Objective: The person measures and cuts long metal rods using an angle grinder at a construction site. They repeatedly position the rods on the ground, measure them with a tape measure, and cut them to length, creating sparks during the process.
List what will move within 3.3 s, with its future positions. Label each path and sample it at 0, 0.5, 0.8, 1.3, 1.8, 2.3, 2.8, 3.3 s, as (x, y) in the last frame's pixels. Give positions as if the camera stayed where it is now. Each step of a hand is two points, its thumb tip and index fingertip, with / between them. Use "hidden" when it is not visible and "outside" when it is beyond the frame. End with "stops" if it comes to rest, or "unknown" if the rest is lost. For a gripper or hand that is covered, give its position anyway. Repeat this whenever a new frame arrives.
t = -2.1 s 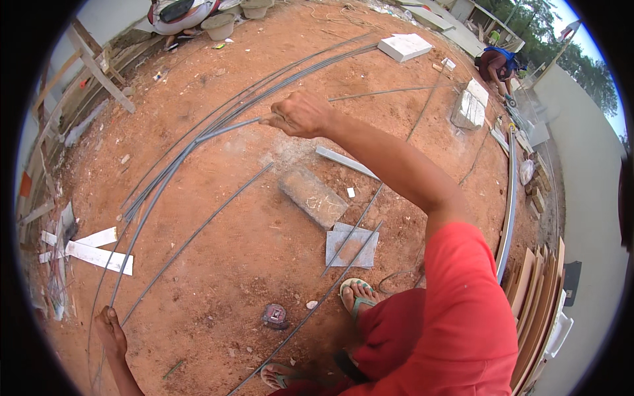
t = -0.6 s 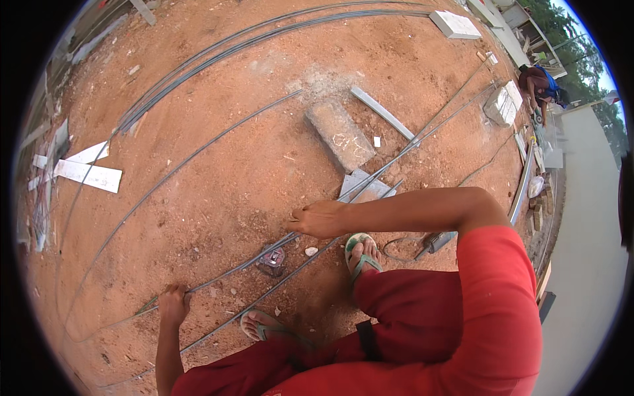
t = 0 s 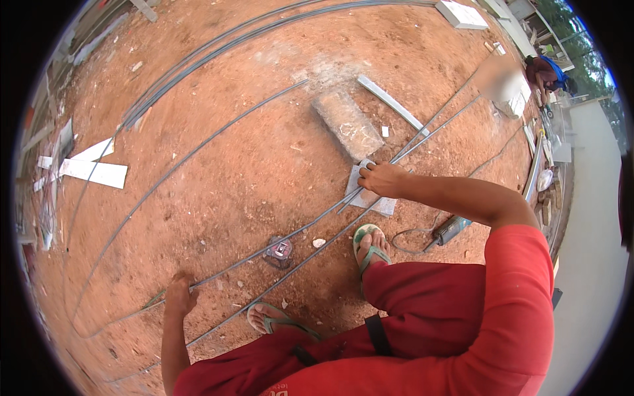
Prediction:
straight steel rod: (337, 205) (403, 152) (407, 136) (357, 135) (299, 129) (249, 180) (189, 140) (177, 141)
straight steel rod: (421, 142) (420, 143) (429, 128) (397, 138) (313, 130) (227, 196) (172, 152) (164, 142)
left hand: (195, 291)/(191, 281) (227, 257)/(227, 249) (302, 238)/(300, 230) (332, 159)/(306, 160) (241, 178)/(220, 192) (196, 225)/(184, 233) (134, 195)/(131, 193) (131, 201)/(120, 196)
right hand: (371, 186)/(365, 182) (383, 173)/(380, 168) (381, 161)/(373, 156) (222, 236)/(205, 229) (330, 179)/(314, 146) (391, 117)/(386, 106) (324, 80)/(325, 69) (262, 95)/(256, 84)

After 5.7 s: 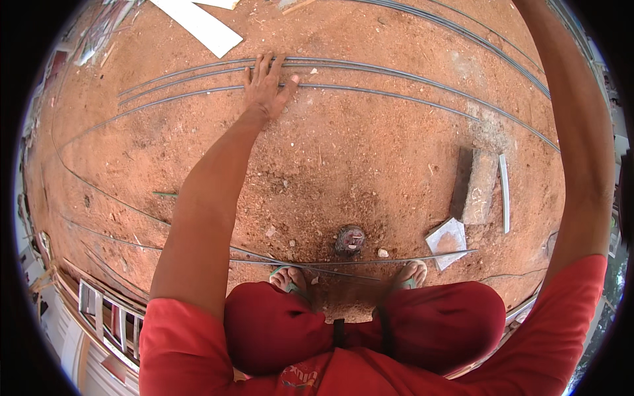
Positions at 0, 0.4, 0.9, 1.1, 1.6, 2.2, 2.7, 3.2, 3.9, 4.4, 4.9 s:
long bent steel rod: hidden (63, 235) hidden hidden hidden hidden (60, 282) (88, 315) (83, 325) (168, 282) (144, 321)
left hand: (295, 74)/(279, 52) (282, 228)/(271, 225) (252, 241)/(257, 232) (247, 201)/(252, 195) (273, 32)/(266, 22) (86, 277)/(95, 249) (79, 208)/(95, 204) (125, 195)/(134, 196) (158, 193)/(166, 190) (159, 188)/(167, 181) (173, 184)/(182, 177)

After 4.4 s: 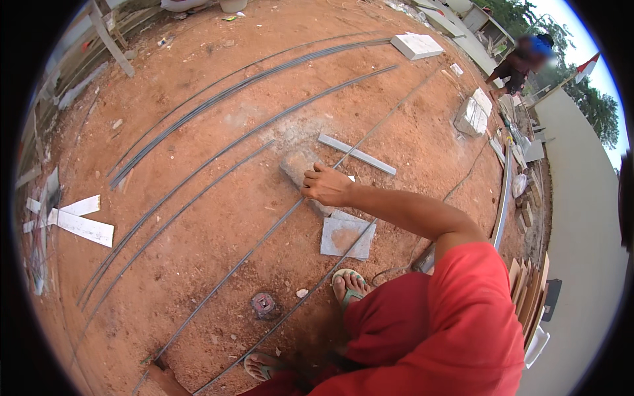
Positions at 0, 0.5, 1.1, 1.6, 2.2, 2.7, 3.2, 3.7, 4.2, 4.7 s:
straight steel rod: (223, 152) (223, 152) (223, 152) (223, 152) (198, 169) (272, 140) (327, 139) (403, 115) (401, 121) (404, 126)
long bent steel rod: (139, 386) outside hidden hidden hidden hidden hidden hidden hidden hidden
left hand: (144, 363)/(148, 357) (150, 355)/(154, 348) (161, 348)/(168, 348) (172, 357)/(176, 361) (139, 319)/(140, 323) (123, 279)/(106, 264) (203, 261)/(193, 278) (359, 178)/(347, 196) (357, 182)/(346, 198) (356, 185)/(346, 189)
right hand: (311, 192)/(311, 190) (324, 184)/(327, 180) (270, 165)/(264, 163) (223, 160)/(216, 153) (221, 151)/(206, 149) (240, 165)/(228, 163) (395, 92)/(397, 84) (386, 125)/(376, 132) (386, 131)/(374, 141) (381, 132)/(378, 140)

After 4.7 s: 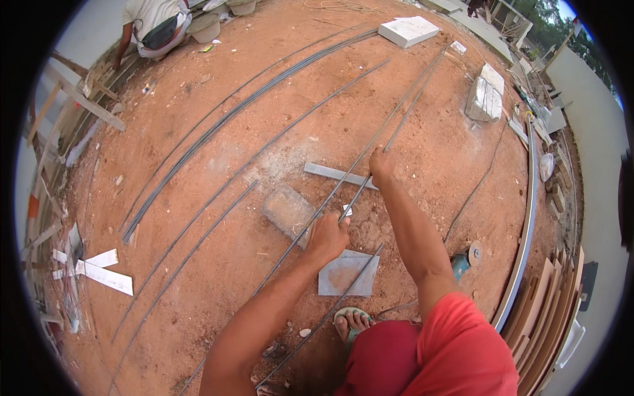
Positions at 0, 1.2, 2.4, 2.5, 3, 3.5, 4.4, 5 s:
straight steel rod: (393, 136) (408, 96) stops
left hand: (343, 220)/(334, 224) (244, 387)/(244, 377) outside unknown
right hand: (374, 143)/(373, 152) (216, 183)/(224, 190) unknown

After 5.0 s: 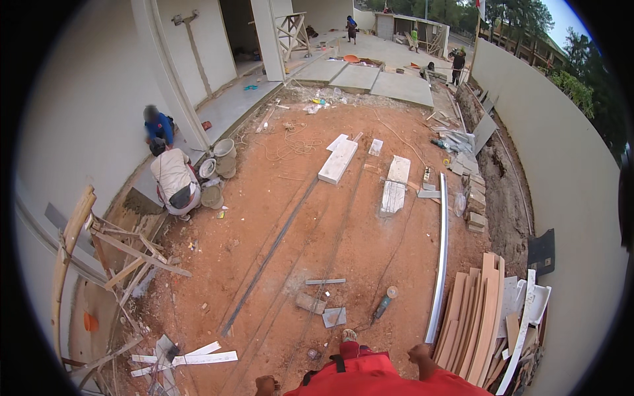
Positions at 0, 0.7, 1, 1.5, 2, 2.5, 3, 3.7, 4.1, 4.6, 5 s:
straight steel rod: (332, 252) (332, 252) (332, 252) (332, 252) (332, 252) (332, 252) (332, 252) (358, 219) stops
left hand: (269, 377)/(273, 377) (291, 320)/(292, 322) (294, 311)/(293, 314) (312, 213)/(316, 224) (303, 201)/(312, 213) (358, 170)/(361, 173) (381, 154)/(385, 160) (375, 149)/(380, 159) stops
right hand: (407, 355)/(409, 354) (421, 336)/(420, 339) (407, 334)/(407, 337) (423, 218)/(424, 222) (409, 237)/(411, 240) (394, 175)/(396, 178) (369, 171)/(371, 172) (365, 170)/(367, 172) (364, 172)/(367, 174) stops

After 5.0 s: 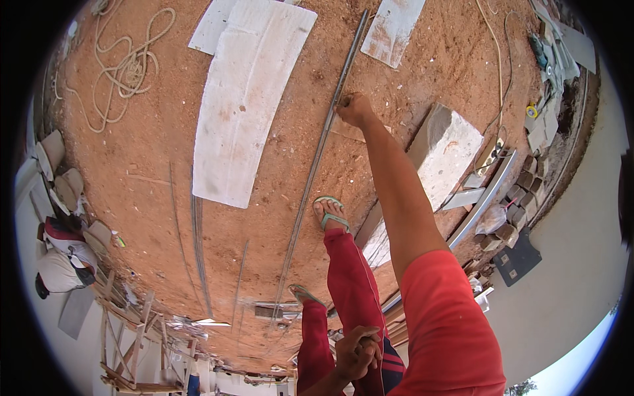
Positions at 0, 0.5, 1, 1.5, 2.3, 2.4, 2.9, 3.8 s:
straight steel rod: (312, 173) (314, 177) (320, 204) stops
left hand: (371, 348)/(376, 329) (374, 346)/(380, 328) (395, 338)/(394, 324) (314, 341)/(332, 335) (417, 366)/(418, 364) (411, 369)/(411, 367) (362, 383)/(360, 383) (321, 387)/(322, 385)
right hand: (331, 110)/(342, 112) (335, 109)/(343, 114) (354, 163)/(356, 162) (464, 286)/(466, 289) (245, 359)/(246, 355) (243, 364)/(244, 361) (269, 349)/(267, 346) (310, 385)/(310, 383)

